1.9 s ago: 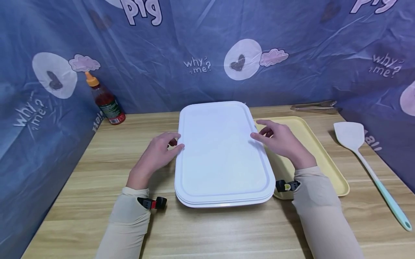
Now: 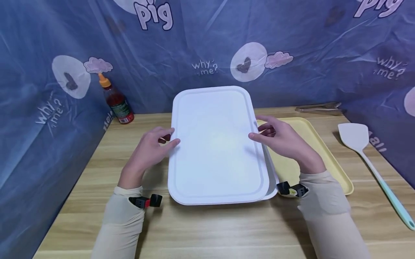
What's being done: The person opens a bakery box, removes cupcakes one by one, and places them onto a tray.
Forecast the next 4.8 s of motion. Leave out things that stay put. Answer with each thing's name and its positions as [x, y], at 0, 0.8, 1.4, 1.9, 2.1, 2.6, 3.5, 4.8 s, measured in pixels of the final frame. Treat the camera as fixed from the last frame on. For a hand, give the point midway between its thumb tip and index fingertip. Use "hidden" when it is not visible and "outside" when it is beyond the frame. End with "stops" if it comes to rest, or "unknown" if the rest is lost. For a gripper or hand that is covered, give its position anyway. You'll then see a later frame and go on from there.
white rectangular box lid: [215, 141] [192, 147] [167, 150] [150, 155] [145, 156] [134, 163] [131, 171] [144, 172]
left hand: [179, 136] [155, 140] [130, 143] [113, 150] [108, 151] [100, 156] [103, 168] [123, 174]
right hand: [257, 125] [233, 126] [206, 131] [187, 138] [181, 141] [167, 150] [154, 166] [163, 171]

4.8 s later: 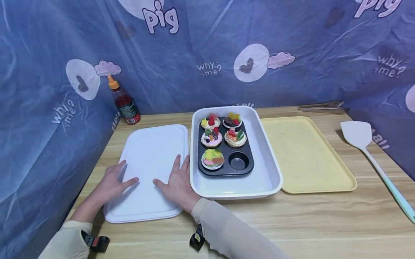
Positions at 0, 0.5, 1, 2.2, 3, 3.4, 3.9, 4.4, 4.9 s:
left hand: [131, 172] [135, 167] [159, 159] [198, 148] stops
right hand: [170, 168] [164, 170] [157, 147] [211, 107] [210, 115] [211, 117] [213, 117] [213, 119] [212, 122]

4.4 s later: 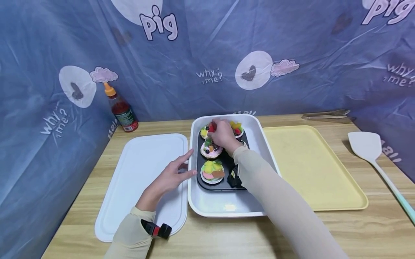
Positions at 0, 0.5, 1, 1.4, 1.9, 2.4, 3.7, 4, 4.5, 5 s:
white cream cupcake with strawberry and yellow fruit: [209, 131] [209, 131] [208, 131] [207, 131] [209, 126] [215, 122] [246, 116] [257, 114] [273, 112] [282, 121]
right hand: [213, 127] [212, 130] [211, 129] [211, 127] [214, 121] [221, 115] [255, 108] [266, 105] [284, 105] [293, 114]

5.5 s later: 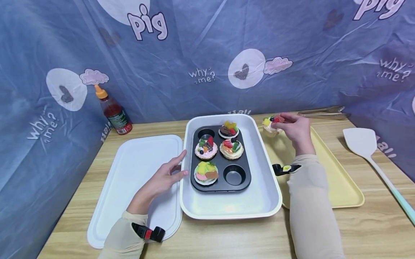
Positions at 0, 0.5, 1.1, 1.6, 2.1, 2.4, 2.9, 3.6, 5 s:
right hand: [282, 119] [279, 122] [278, 124] [277, 124] [283, 118] [290, 111] [293, 96] [252, 98] [231, 121]

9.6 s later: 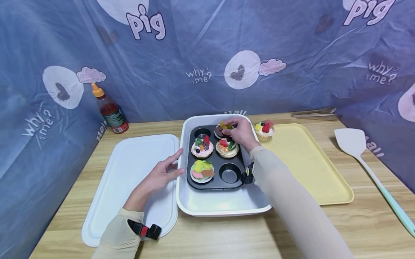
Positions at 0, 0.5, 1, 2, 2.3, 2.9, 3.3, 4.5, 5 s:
chocolate cupcake with yellow topping: [224, 129] [224, 129] [225, 127] [233, 122] [234, 121] [237, 118] [242, 114] [288, 116] [289, 123]
right hand: [227, 128] [226, 126] [229, 122] [238, 117] [240, 115] [242, 113] [250, 107] [296, 108] [298, 114]

